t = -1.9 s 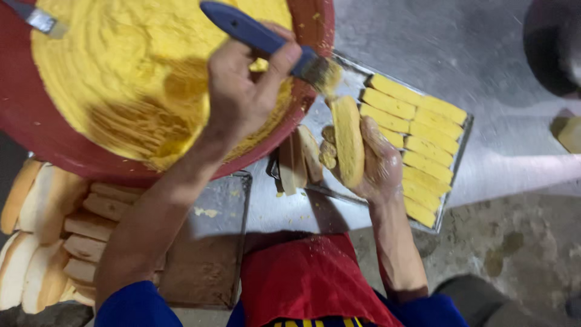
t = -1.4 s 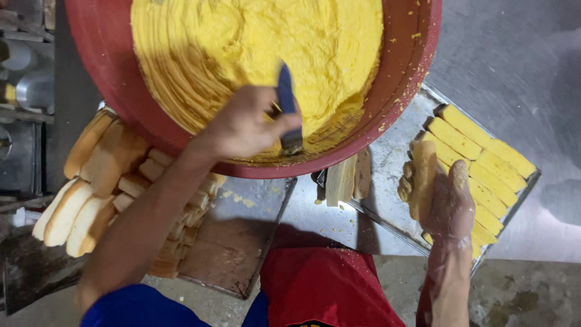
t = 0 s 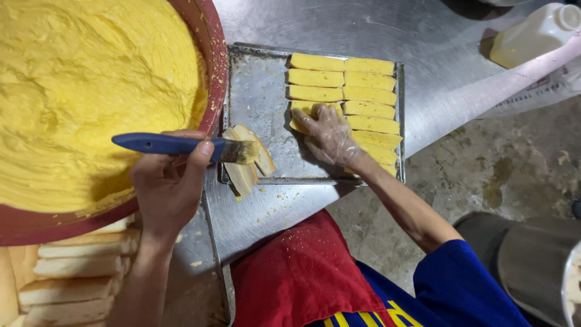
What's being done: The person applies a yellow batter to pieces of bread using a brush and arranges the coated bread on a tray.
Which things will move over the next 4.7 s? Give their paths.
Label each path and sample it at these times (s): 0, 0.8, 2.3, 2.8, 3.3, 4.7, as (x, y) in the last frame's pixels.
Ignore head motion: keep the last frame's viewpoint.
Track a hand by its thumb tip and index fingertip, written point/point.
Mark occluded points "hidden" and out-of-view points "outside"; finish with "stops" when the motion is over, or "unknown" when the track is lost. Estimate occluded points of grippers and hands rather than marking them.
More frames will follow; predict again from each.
blue-handled pastry brush: (186, 146) (80, 238) (229, 182) (216, 149) (231, 190) (172, 88)
bread slice: (259, 153) (259, 153) (247, 124) (253, 121) (248, 117) (244, 137)
left hand: (205, 145)/(204, 141) (108, 218)/(99, 214) (236, 162)/(235, 145) (239, 163)/(240, 155) (248, 186)/(242, 171) (195, 91)/(192, 87)
right hand: (306, 140)/(293, 109) (253, 151)/(248, 122) (264, 96)/(242, 100) (270, 100)/(248, 97) (262, 85)/(234, 72) (260, 109)/(231, 120)

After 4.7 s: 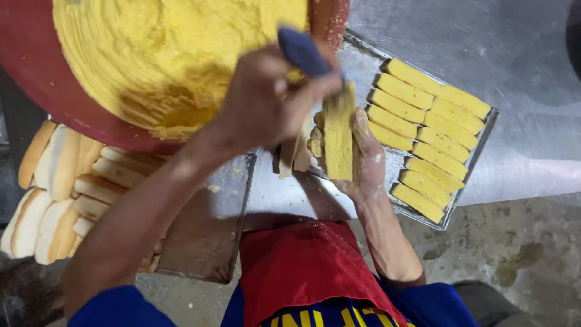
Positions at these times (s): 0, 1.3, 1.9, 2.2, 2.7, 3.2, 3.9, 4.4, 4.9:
blue-handled pastry brush: (314, 65) (298, 149) (311, 130) (287, 46) (210, 100) (198, 94) (327, 133) (348, 184) (328, 214)
bread slice: (340, 134) (345, 119) (341, 127) (337, 151) (370, 156) (355, 139) (354, 126) (358, 112) (354, 122)
left hand: (334, 76)/(333, 72) (319, 154)/(323, 147) (313, 152)/(328, 141) (309, 61)/(303, 56) (223, 115)/(218, 117) (205, 100)/(211, 93) (347, 117)/(348, 112) (359, 182)/(371, 170) (349, 216)/(349, 204)
right hand: (363, 111)/(327, 109) (369, 104)/(343, 87) (366, 114)/(339, 107) (355, 127)/(328, 122) (381, 145)/(357, 132) (380, 121)/(352, 105) (378, 101)/(351, 85) (385, 90)/(357, 74) (385, 93)/(354, 75)

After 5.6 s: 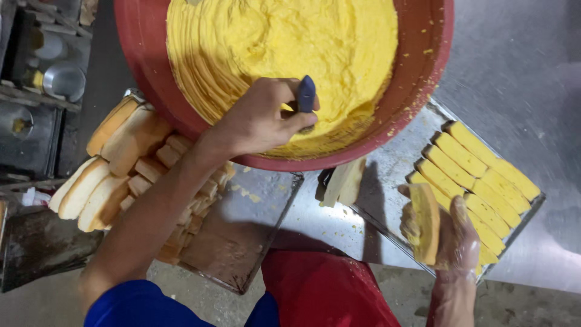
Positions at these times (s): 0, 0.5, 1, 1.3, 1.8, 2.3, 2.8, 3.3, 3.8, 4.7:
blue-handled pastry brush: (306, 103) (295, 96) (393, 189) (410, 161) (460, 110) (424, 211) (415, 230) (409, 124) (350, 119) (333, 152)
bread slice: (425, 223) (439, 225) (398, 193) (390, 178) (393, 168) (416, 163) (402, 162) (394, 185) (395, 191) (394, 189)
left hand: (315, 119)/(311, 114) (304, 110)/(300, 112) (410, 193)/(415, 180) (417, 181)/(418, 170) (477, 127)/(467, 119) (442, 219)/(445, 208) (422, 224)/(436, 224) (430, 128)/(428, 119) (369, 130)/(366, 125) (354, 162)/(351, 154)
right hand: (464, 195)/(405, 191) (462, 186)/(415, 178) (455, 170)/(399, 159) (470, 177)/(410, 162) (487, 179)/(416, 157) (494, 174)/(450, 138) (462, 171)/(428, 147) (447, 185)/(412, 170) (398, 210)/(416, 178) (421, 218)/(449, 193)

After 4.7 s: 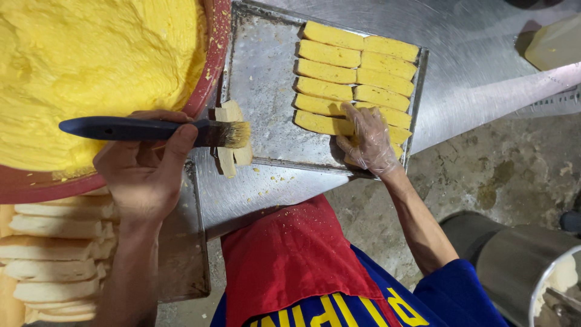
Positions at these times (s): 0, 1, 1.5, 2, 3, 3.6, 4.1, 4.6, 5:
blue-handled pastry brush: (156, 130) (12, 180) (33, 128) (129, 95) (241, 116) (196, 75) (80, 31) (151, 111) (137, 113)
bread slice: (324, 124) (355, 126) stops
bread slice: (239, 133) (225, 138) (268, 111) (277, 94) (259, 114) (250, 121) (239, 115) (275, 123) (244, 100)
left hand: (189, 128)/(182, 121) (54, 162)/(44, 161) (64, 131)/(64, 124) (142, 107)/(144, 110) (251, 98)/(253, 90) (222, 86)/(228, 87) (108, 43)/(102, 34) (164, 125)/(167, 127) (163, 128)/(174, 121)
right hand: (339, 139)/(345, 103) (247, 141)/(250, 106) (309, 124)/(305, 103) (343, 83)/(322, 80) (303, 79)/(269, 79) (299, 93)/(270, 90) (311, 82)/(279, 74) (337, 107)/(309, 96) (320, 78)/(289, 66)

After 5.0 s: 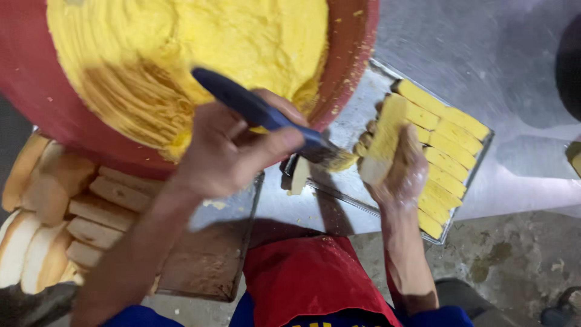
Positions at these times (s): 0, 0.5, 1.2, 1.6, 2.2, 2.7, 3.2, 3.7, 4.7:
blue-handled pastry brush: (272, 119) (352, 115) (302, 41) (238, 109) (237, 105) (372, 133) (398, 160) (414, 227) (378, 114)
bread slice: (384, 139) (372, 132) (358, 157) (398, 176) (393, 160) (379, 145) (395, 125) (404, 128) (387, 156)
left hand: (293, 139)/(298, 134) (375, 120)/(374, 113) (314, 25)/(309, 31) (252, 120)/(249, 112) (243, 106)/(248, 100) (387, 175)/(388, 174) (411, 168)/(415, 163) (430, 222)/(436, 211) (394, 120)/(394, 112)
right hand: (414, 126)/(384, 106) (403, 120)/(374, 101) (382, 140)/(348, 129) (411, 168)/(389, 157) (421, 141)/(385, 135) (405, 135)/(382, 117) (419, 111)/(394, 100) (436, 106)/(411, 104) (407, 136)/(389, 118)

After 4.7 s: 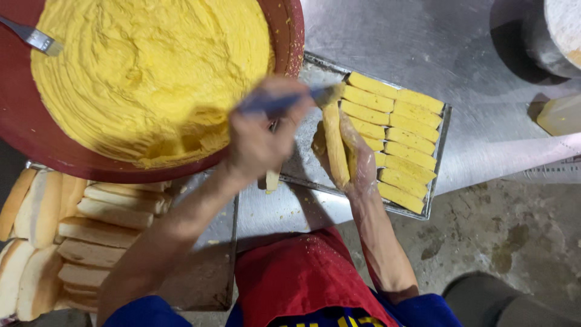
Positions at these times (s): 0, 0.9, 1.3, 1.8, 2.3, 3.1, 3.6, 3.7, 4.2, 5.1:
blue-handled pastry brush: (289, 100) (308, 138) (249, 158) (246, 169) (236, 175) (156, 124) (169, 109) (157, 115) (291, 182) (305, 197)
bread slice: (335, 144) (339, 147) (351, 141) (325, 166) (347, 173) (356, 180) (356, 180) (356, 180) (356, 180) hidden
bread slice: (272, 178) (272, 178) (272, 178) (272, 178) (272, 178) (306, 145) (320, 146) (315, 150) (304, 125) (326, 122)
left hand: (304, 102)/(303, 95) (328, 146)/(328, 141) (267, 162)/(263, 153) (261, 171)/(257, 164) (248, 176)/(241, 168) (172, 130)/(170, 128) (187, 122)/(189, 126) (159, 111)/(167, 107) (299, 176)/(305, 162) (318, 196)/(325, 188)
right hand: (348, 122)/(331, 109) (357, 130)/(343, 116) (362, 149)/(360, 132) (309, 180)/(300, 150) (319, 181)/(313, 154) (319, 167)/(305, 141) (351, 137)/(332, 127) (349, 138)/(329, 126) (327, 110)/(315, 89) (349, 99)/(330, 83)

